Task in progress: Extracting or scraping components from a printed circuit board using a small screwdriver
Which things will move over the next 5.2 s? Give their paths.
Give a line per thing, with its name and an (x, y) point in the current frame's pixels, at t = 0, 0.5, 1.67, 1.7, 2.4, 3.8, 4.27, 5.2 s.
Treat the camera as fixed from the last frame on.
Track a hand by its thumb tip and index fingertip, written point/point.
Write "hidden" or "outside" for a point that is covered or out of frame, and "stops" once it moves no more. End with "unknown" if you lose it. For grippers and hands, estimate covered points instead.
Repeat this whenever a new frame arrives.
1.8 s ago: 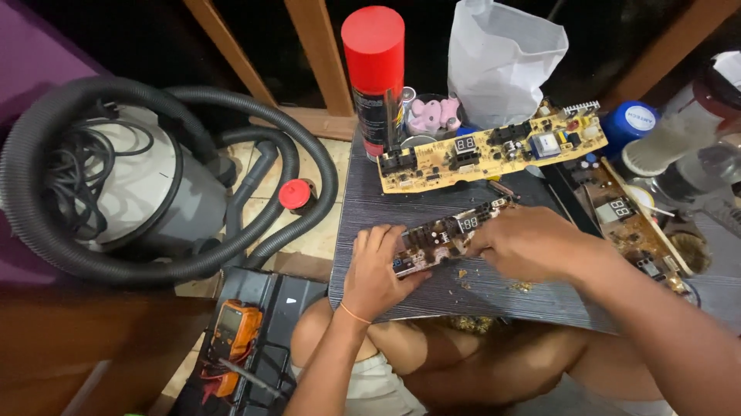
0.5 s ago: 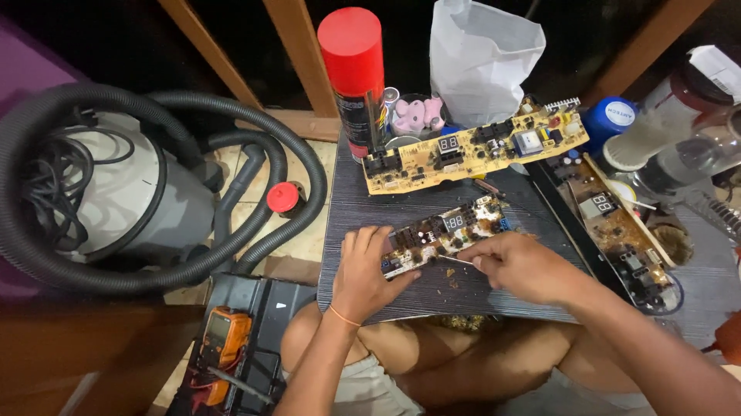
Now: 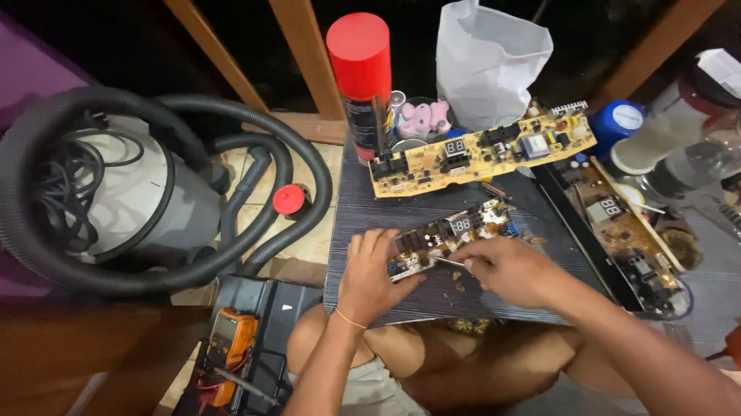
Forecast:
small screwdriver: (461, 265) (469, 267) (462, 270) (463, 270) (469, 261) (471, 264) (481, 272) (474, 277)
right hand: (472, 263)/(456, 262) (483, 269)/(468, 264) (498, 282)/(467, 264) (495, 285)/(466, 264) (477, 253)/(468, 256) (483, 258)/(470, 262) (489, 265)/(473, 270) (492, 284)/(466, 270)

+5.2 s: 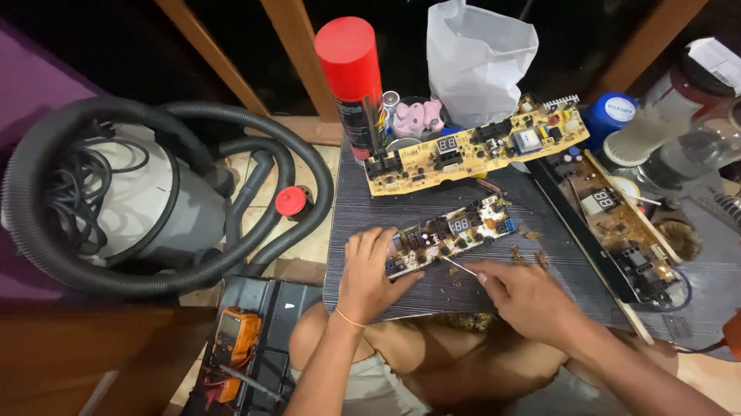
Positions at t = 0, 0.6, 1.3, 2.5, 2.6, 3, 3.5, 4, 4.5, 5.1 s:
small screwdriver: (470, 272) (466, 268) (460, 265) (460, 263) (459, 266) (459, 265) (463, 270) (456, 266) (457, 265) (467, 268)
right hand: (488, 278)/(463, 265) (479, 266)/(462, 266) (484, 285)/(462, 259) (488, 273)/(462, 258) (484, 280)/(461, 258) (494, 283)/(462, 260) (478, 279)/(456, 262) (490, 293)/(458, 270) (483, 289)/(462, 266) (482, 272)/(465, 265)

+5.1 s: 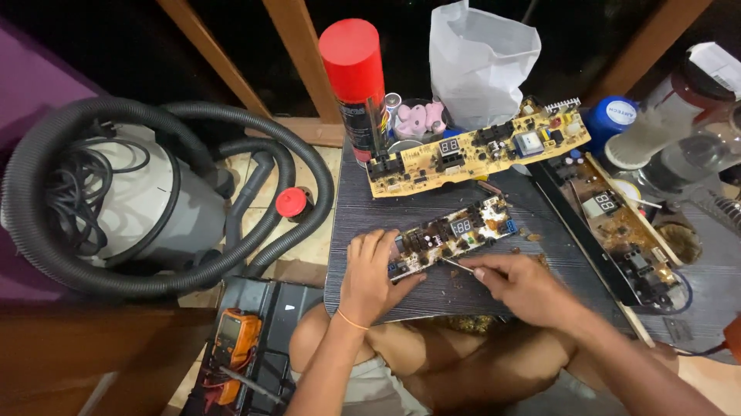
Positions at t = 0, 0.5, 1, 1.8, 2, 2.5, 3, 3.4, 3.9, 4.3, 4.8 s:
small screwdriver: (468, 269) (462, 267) (473, 268) (509, 265) (544, 248) (531, 235) (535, 244) (520, 247) (506, 237) (504, 237) (515, 242)
left hand: (423, 276)/(399, 232) (420, 278)/(399, 233) (422, 276)/(400, 233) (422, 276)/(398, 236) (425, 276)/(398, 235) (421, 280)/(403, 228) (415, 279)/(413, 228) stops
right hand: (484, 273)/(466, 267) (479, 284)/(464, 274) (489, 262)/(473, 270) (521, 277)/(502, 265) (540, 258)/(527, 251) (543, 243)/(531, 240) (547, 252)/(528, 242) (532, 252)/(526, 252) (522, 248)/(519, 252) (522, 258)/(524, 263) (526, 267)/(540, 280)

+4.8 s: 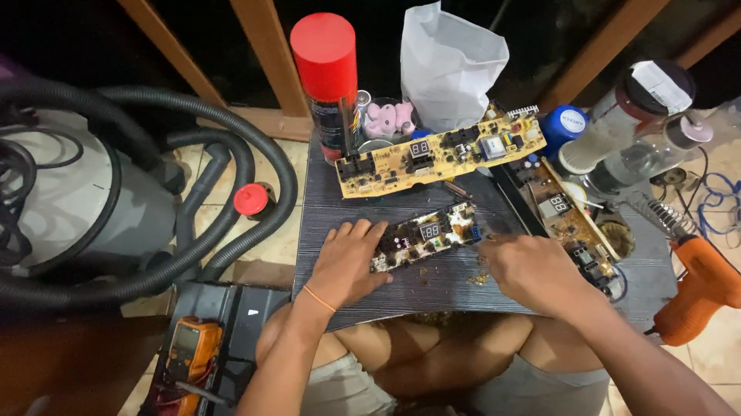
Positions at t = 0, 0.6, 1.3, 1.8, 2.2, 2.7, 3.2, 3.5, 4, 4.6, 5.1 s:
small screwdriver: (482, 242) (483, 239) (484, 246) (459, 251) (445, 248) (452, 264) (451, 264) (451, 265) (450, 264) (451, 260) (443, 264)
right hand: (492, 265)/(504, 277) (494, 260)/(501, 273) (500, 250)/(494, 258) (477, 262)/(473, 269) (465, 259)/(465, 268) (480, 283)/(462, 269) (476, 291)/(459, 267) (475, 296)/(459, 268) (474, 292)/(459, 267) (465, 266)/(466, 275) (451, 265)/(448, 275)

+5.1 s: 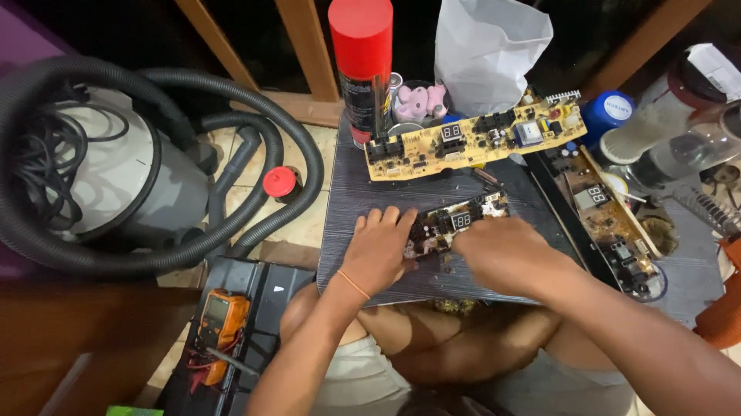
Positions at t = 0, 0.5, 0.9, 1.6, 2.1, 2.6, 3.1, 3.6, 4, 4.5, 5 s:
small screwdriver: (469, 254) (461, 258) (460, 261) (460, 259) (458, 259) (459, 260) (471, 248) (436, 252) (428, 250) (438, 260) (442, 260)
left hand: (411, 263)/(412, 211) (419, 268)/(414, 211) (418, 269)/(414, 212) (418, 269)/(413, 211) (419, 269)/(413, 211) (418, 269)/(414, 210) (402, 270)/(395, 217) (405, 271)/(397, 218) (402, 270)/(398, 219) (406, 267)/(397, 220) (408, 266)/(399, 225)
right hand: (478, 254)/(473, 265) (491, 271)/(472, 266) (485, 285)/(466, 262) (485, 288)/(466, 263) (486, 291)/(466, 263) (487, 286)/(464, 260) (485, 256)/(486, 263) (459, 257)/(459, 268) (451, 257)/(452, 271) (458, 273)/(456, 280) (474, 286)/(445, 262)

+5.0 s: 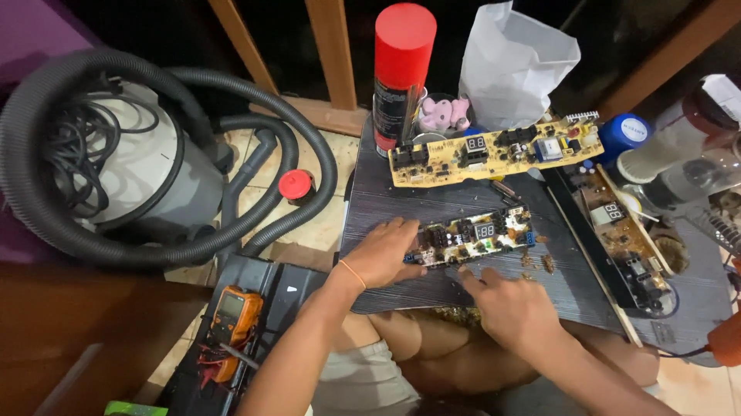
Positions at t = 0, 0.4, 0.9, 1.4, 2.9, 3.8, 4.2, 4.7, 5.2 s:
left hand: (426, 272)/(418, 231) (424, 272)/(418, 227) (424, 283)/(418, 235) (419, 282)/(421, 235) (430, 278)/(417, 255) (427, 284)/(424, 226) (425, 284)/(415, 230) (426, 279)/(417, 230) (451, 252)/(418, 257)
right hand: (490, 295)/(461, 269) (486, 297)/(461, 269) (483, 268)/(472, 271) (472, 271)/(474, 277) (480, 311)/(459, 282) (480, 281)/(465, 279) (474, 269)/(478, 273) (466, 273)/(466, 280) (467, 274)/(471, 280)

